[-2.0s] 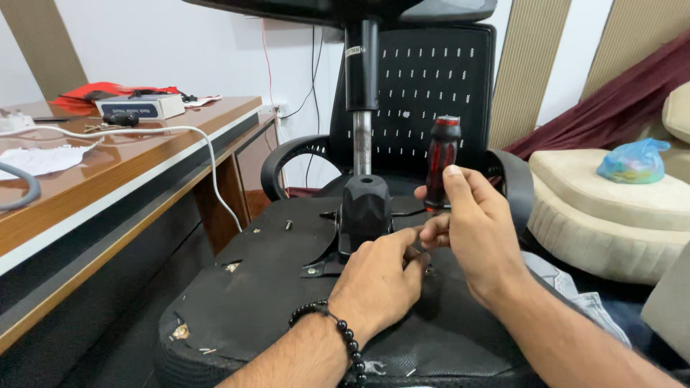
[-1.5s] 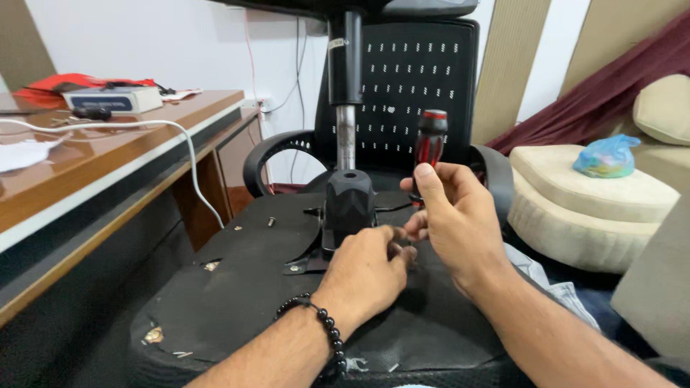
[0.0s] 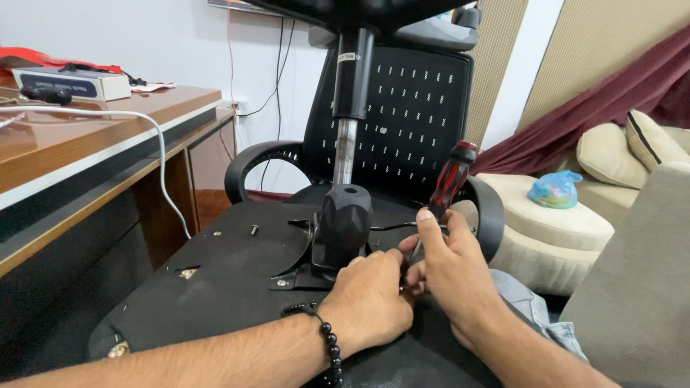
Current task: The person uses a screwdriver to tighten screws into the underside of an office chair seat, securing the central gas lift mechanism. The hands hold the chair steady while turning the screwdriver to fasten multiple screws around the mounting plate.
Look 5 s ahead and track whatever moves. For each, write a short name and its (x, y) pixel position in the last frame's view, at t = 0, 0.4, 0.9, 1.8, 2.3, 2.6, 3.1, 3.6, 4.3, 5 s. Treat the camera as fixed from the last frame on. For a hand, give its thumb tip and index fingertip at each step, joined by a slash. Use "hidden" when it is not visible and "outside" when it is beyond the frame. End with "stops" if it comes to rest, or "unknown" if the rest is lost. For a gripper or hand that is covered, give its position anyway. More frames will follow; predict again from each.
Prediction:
red and black screwdriver: (440, 200) (448, 207) (450, 209) (454, 224) (460, 226) (462, 227) (467, 234) (468, 236) (462, 234) (459, 235)
left hand: (407, 296)/(395, 284) (403, 296)/(399, 283) (408, 300)/(398, 285) (396, 309)/(380, 296) (398, 306)/(385, 287) (396, 308)/(383, 292) (397, 304)/(387, 285) (395, 301)/(390, 283) (393, 290)/(386, 276) (389, 285)/(386, 272)
right hand: (423, 206)/(420, 220) (428, 215)/(425, 228) (429, 220)/(422, 233) (431, 227)/(427, 242) (436, 228)/(429, 246) (436, 232)/(433, 248) (441, 238)/(437, 254) (440, 241)/(436, 254) (439, 236)/(433, 249) (437, 239)/(432, 249)

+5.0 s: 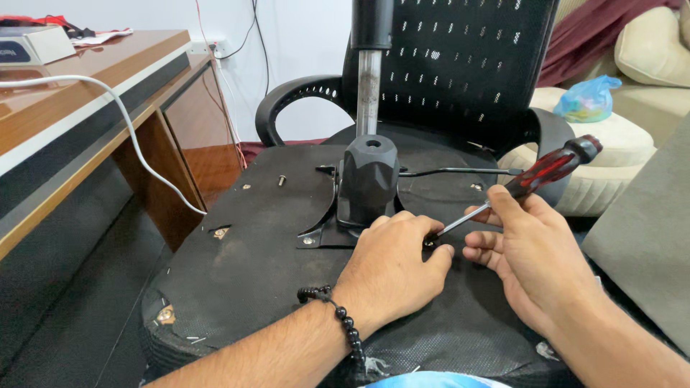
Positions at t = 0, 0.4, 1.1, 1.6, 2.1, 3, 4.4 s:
left hand: (446, 251)/(438, 233) (448, 258)/(436, 236) (438, 230)/(433, 224) (344, 110)/(351, 146) (369, 134)/(374, 163) (366, 137)/(365, 157) (363, 127)/(375, 161)
right hand: (497, 191)/(488, 202) (497, 188)/(492, 202) (495, 190)/(488, 203) (499, 186)/(494, 199) (497, 184)/(492, 200) (498, 186)/(489, 198) (496, 177)/(489, 195)

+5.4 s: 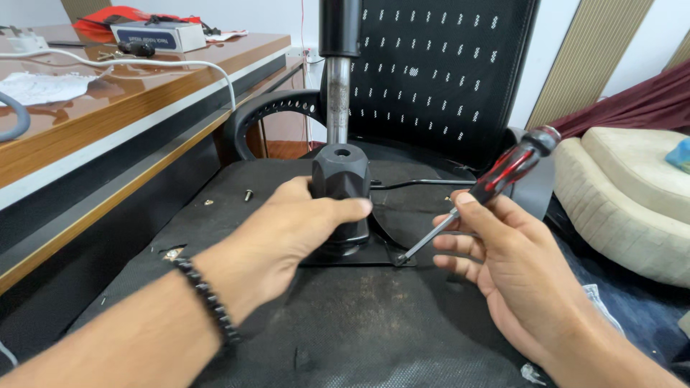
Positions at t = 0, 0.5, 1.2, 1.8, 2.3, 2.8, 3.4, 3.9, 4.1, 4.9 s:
red and black screwdriver: (488, 186) (475, 174) (414, 162) (437, 161) (423, 158) (440, 157) (420, 147) (442, 156) (446, 160) (434, 154)
left hand: (369, 201)/(354, 205) (393, 258)/(400, 232) (407, 250)/(403, 238) (411, 250)/(405, 243) (414, 254)/(404, 246) (416, 246)/(404, 247) (420, 247)/(397, 248) (418, 245)/(404, 242) (420, 245)/(405, 245) (417, 244)/(402, 248)
right hand: (469, 198)/(456, 208) (445, 195)/(439, 193) (401, 191)/(403, 178) (419, 185)/(415, 178) (416, 184)/(422, 176) (424, 174)/(416, 176) (410, 156)/(433, 153) (424, 159)/(426, 162) (418, 163)/(434, 162) (419, 168)/(429, 152)

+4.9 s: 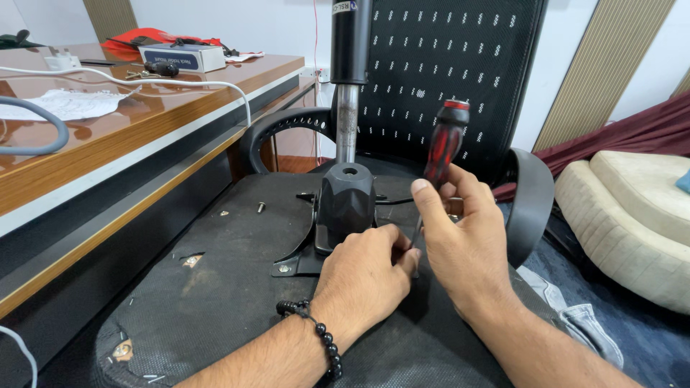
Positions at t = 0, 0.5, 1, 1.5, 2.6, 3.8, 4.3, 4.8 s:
red and black screwdriver: (434, 175) (428, 173) (428, 173) (430, 178) (456, 174) (430, 177) (418, 172) (430, 180)
right hand: (420, 187)/(430, 173) (419, 189)/(432, 170) (424, 186)/(437, 167) (447, 174)/(417, 177) (446, 169)/(431, 197) (449, 171)/(415, 181) (415, 186)/(414, 184) (405, 189)/(415, 183)

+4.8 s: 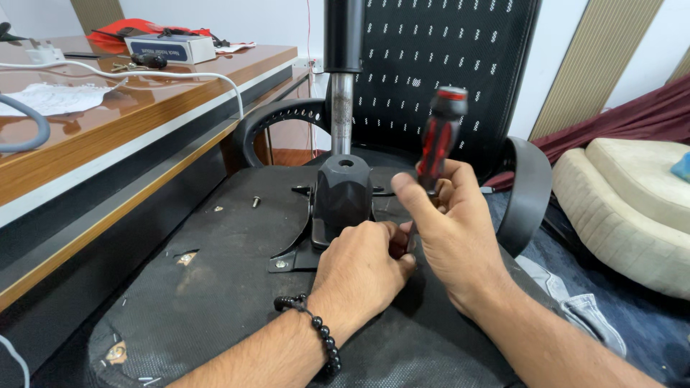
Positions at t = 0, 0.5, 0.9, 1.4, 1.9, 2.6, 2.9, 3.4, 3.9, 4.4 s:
red and black screwdriver: (429, 170) (416, 171) (446, 170) (419, 169) (426, 165) (430, 169) (441, 167) (433, 172) (429, 167) (428, 170)
left hand: (413, 261)/(403, 254) (417, 267)/(405, 262) (413, 262)/(399, 260) (417, 261)/(402, 261) (412, 265)/(400, 262) (416, 267)/(406, 261) (411, 262)/(399, 265) (412, 268)/(403, 269) (410, 264)/(398, 264) (416, 260)/(404, 252)
right hand: (404, 180)/(413, 174) (395, 190)/(410, 191) (423, 172)/(415, 181) (406, 180)/(420, 177) (423, 175)/(416, 175) (409, 181)/(419, 185) (424, 171)/(423, 168) (409, 180)/(426, 181) (427, 177)/(409, 176) (406, 185)/(418, 187)

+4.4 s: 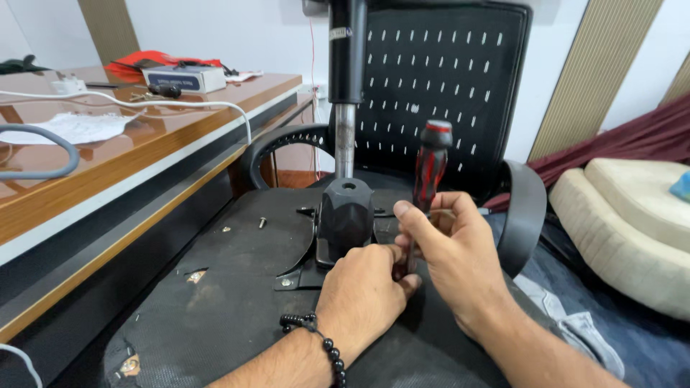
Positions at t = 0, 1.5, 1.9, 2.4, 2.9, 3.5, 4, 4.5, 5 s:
red and black screwdriver: (425, 194) (428, 201) (413, 195) (425, 200) (441, 201) (434, 194) (433, 194) (436, 190) (403, 188)
left hand: (415, 280)/(404, 272) (417, 270)/(410, 268) (407, 262)/(409, 268) (416, 263)/(412, 264) (420, 266)/(413, 270) (410, 261)/(407, 260) (410, 267)/(406, 269) (413, 269)/(408, 268) (409, 264)/(403, 261)
right hand: (405, 208)/(416, 209) (400, 214)/(435, 217) (407, 216)/(405, 210) (411, 219)/(421, 217) (414, 217)/(438, 224) (428, 211)/(420, 213) (431, 204)/(435, 207) (428, 199)/(422, 204) (399, 195)/(401, 211)

